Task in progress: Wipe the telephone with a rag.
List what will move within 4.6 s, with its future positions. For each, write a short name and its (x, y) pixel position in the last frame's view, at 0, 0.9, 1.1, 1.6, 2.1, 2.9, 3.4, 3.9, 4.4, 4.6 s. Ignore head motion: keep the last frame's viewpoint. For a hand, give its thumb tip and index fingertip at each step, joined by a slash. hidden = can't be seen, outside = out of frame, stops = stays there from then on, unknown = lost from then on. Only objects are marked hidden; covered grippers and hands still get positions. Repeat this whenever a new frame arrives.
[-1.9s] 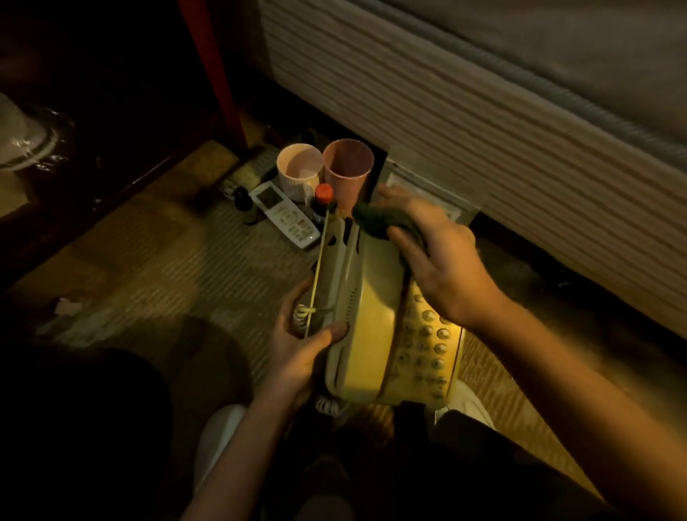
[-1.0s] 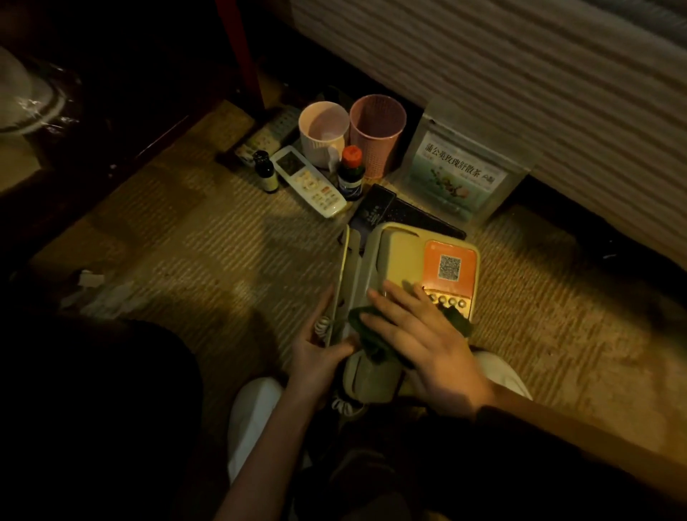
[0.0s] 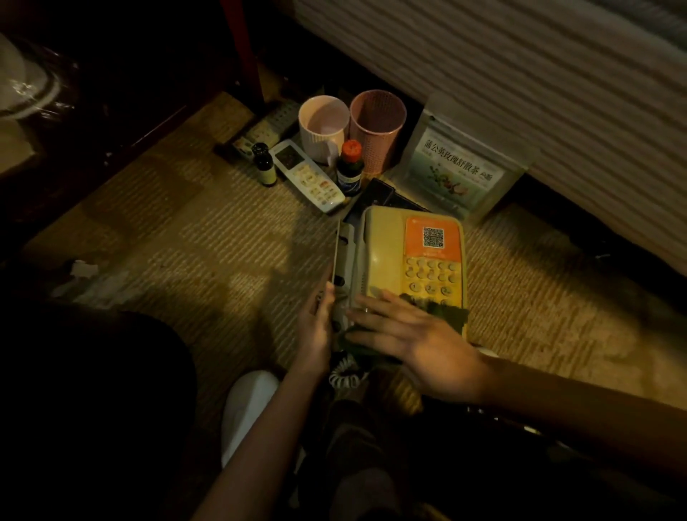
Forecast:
yellow telephone handset: (382, 269) (373, 280) (384, 268) (403, 273) (384, 292) (526, 316) (519, 313) stops
dark green rag: (432, 313) (402, 262) (404, 280) (419, 313) (364, 213) (539, 274) (387, 201) (374, 234) (381, 239) (385, 248)
left hand: (338, 278)/(338, 281) (309, 273)/(338, 269) (288, 285)/(335, 271) (316, 275)/(361, 286) (299, 277)/(350, 281) (318, 278)/(359, 286) (333, 274)/(357, 282) (328, 274)/(352, 279) (328, 274)/(357, 286) (325, 277)/(356, 290)
right hand: (387, 356)/(345, 336) (344, 299)/(357, 304) (359, 330)/(358, 326) (386, 382)/(379, 377) (347, 224)/(341, 181) (514, 280)/(530, 257) (399, 207)/(397, 184) (381, 231)/(385, 224) (393, 235)/(395, 230) (392, 268)/(387, 244)

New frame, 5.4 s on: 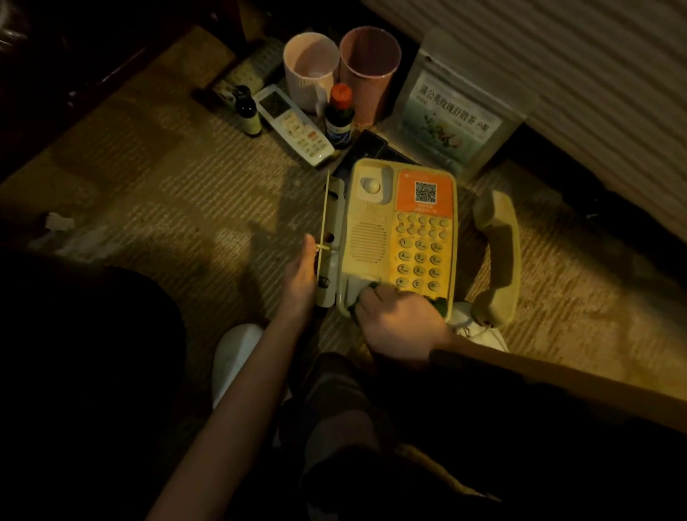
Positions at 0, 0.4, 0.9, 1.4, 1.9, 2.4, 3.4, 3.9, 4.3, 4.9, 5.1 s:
yellow telephone handset: (501, 259) (501, 259) (501, 259) (501, 259) (501, 259) (501, 259) (501, 259) (497, 253) (502, 257) (390, 222) (369, 225)
dark green rag: (399, 298) (364, 193) (387, 160) (332, 174) (379, 202) (330, 211) (392, 271) (523, 267) (539, 299) (440, 257) (420, 261)
left hand: (309, 231)/(339, 251) (300, 223)/(337, 246) (299, 227)/(331, 241) (284, 236)/(313, 230) (280, 239)/(306, 231) (291, 247)/(307, 240) (310, 235)/(331, 252) (330, 243)/(332, 243) (341, 259)/(329, 243) (328, 241)/(334, 238) (327, 242)/(329, 240)
right hand: (361, 319)/(373, 324) (358, 194)/(353, 173) (333, 186)/(329, 170) (332, 179)/(318, 108) (322, 239)/(277, 180) (332, 200)/(295, 147) (334, 306)/(288, 255) (495, 193)/(505, 196) (505, 249)/(508, 259) (383, 211)/(380, 217) (357, 221)/(370, 221)

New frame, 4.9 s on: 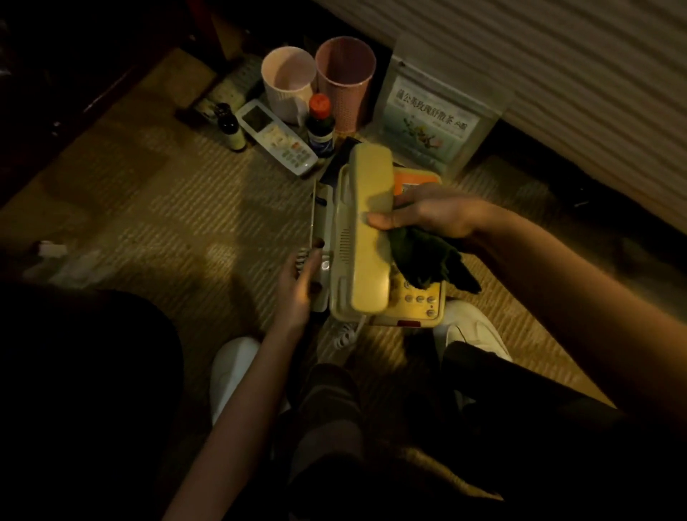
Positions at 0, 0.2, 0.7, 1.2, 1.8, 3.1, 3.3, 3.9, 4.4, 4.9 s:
yellow telephone handset: (370, 229) (355, 232) (357, 240) stops
dark green rag: (427, 259) (409, 264) (398, 282) (428, 170) (395, 218) (447, 211) (460, 283) (451, 308) (417, 268) (412, 280)
left hand: (317, 251)/(324, 247) (318, 252)/(320, 249) (347, 271)/(321, 244) (364, 215)/(302, 203) (366, 190)/(309, 158) (369, 186)/(310, 157) (365, 186)/(306, 160) (368, 184)/(312, 157) (363, 187)/(317, 166) (363, 187)/(317, 166)
right hand: (367, 218)/(366, 223) (344, 229)/(358, 227) (351, 228)/(365, 232) (425, 134)/(445, 120) (392, 229)/(380, 194) (445, 198)/(424, 180) (450, 277)/(421, 254) (431, 306)/(410, 283) (402, 299)/(378, 285) (409, 314)/(390, 300)

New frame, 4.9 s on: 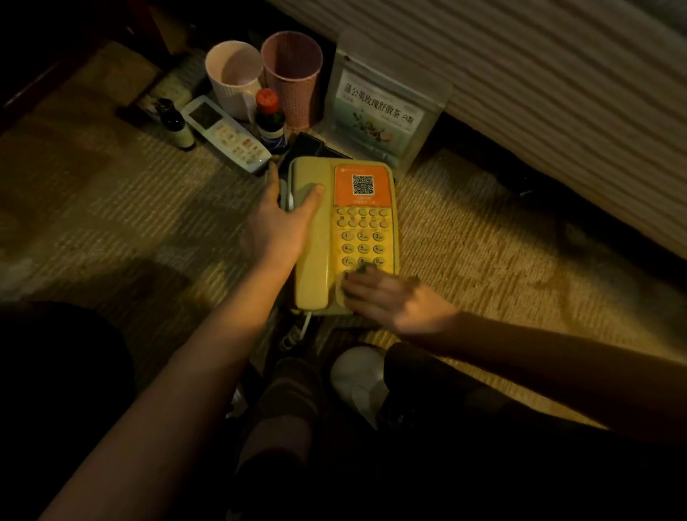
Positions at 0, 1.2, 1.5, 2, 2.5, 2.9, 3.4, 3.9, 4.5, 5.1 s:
dark green rag: (370, 272) (396, 263) (383, 197) (412, 267) (407, 295) (352, 307) (434, 273) (355, 195) (364, 175) (379, 289)
left hand: (316, 182)/(269, 161) (316, 182)/(280, 166) (317, 181)/(274, 163) (318, 178)/(270, 155) (312, 178)/(268, 154) (309, 178)/(264, 158) (309, 178)/(267, 158) (310, 177)/(268, 157) (310, 178)/(272, 157) (301, 176)/(267, 154)
right hand: (369, 306)/(350, 294) (398, 300)/(379, 281) (380, 206)/(370, 176) (400, 238)/(382, 219) (401, 287)/(399, 263) (357, 333)/(333, 317) (430, 286)/(421, 266) (352, 231)/(333, 196) (371, 181)/(354, 149) (387, 313)/(367, 300)

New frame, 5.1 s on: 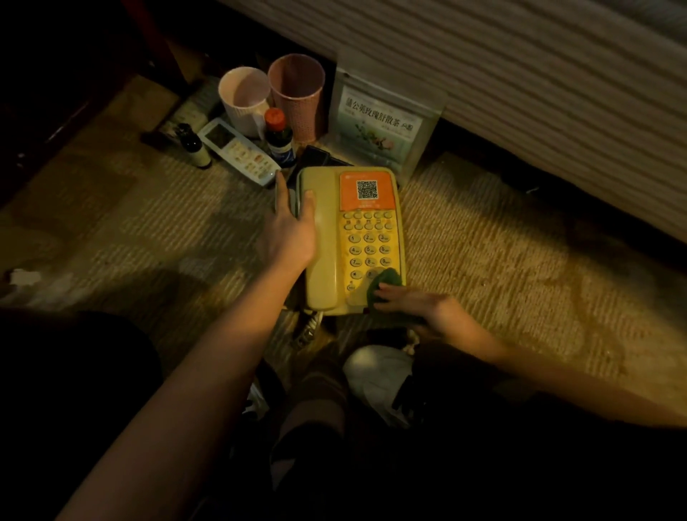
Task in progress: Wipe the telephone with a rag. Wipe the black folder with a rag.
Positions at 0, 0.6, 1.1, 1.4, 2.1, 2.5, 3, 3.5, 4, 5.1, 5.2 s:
yellow telephone base: (352, 240) (347, 239) (243, 61) hidden hidden hidden hidden hidden hidden hidden hidden
yellow telephone handset: (321, 238) (321, 237) (165, 60) hidden hidden hidden hidden hidden hidden hidden hidden
dark green rag: (384, 290) (424, 313) (400, 193) hidden hidden hidden hidden hidden hidden (431, 227) (420, 233)
left hand: (306, 186)/(276, 168) (280, 235)/(285, 242) (94, 74)/(136, 107) unknown
right hand: (392, 312)/(374, 300) (392, 263)/(389, 264) (333, 77)/(338, 79) unknown

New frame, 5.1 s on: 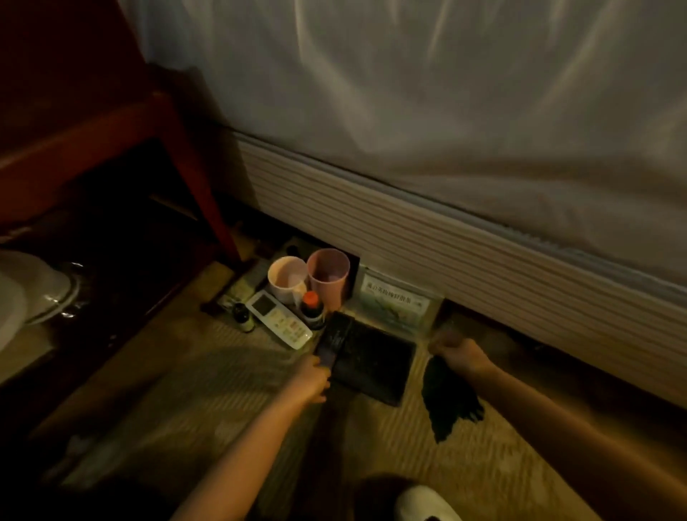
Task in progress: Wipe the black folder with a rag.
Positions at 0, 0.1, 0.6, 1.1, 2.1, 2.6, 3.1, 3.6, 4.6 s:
dark green rag: (449, 395) (440, 397) (433, 406) (437, 445) (309, 376) (356, 357) (342, 361) (329, 371) (400, 369)
black folder: (366, 358) (366, 358) (366, 364) (355, 388) (362, 386) (365, 389) (362, 387) (362, 386) (341, 361)
left hand: (326, 369)/(327, 358) (326, 379)/(326, 371) (330, 385)/(339, 377) (305, 400)/(336, 397) (324, 415)/(339, 409) (325, 410)/(337, 401) (321, 404)/(337, 397) (324, 409)/(336, 400) (308, 401)/(317, 385)
right hand: (432, 351)/(428, 359) (423, 348)/(417, 354) (392, 363)/(406, 376) (397, 399)/(397, 409) (296, 397)/(297, 383) (361, 376)/(356, 358) (341, 390)/(316, 368) (327, 385)/(303, 365) (381, 334)/(379, 343)

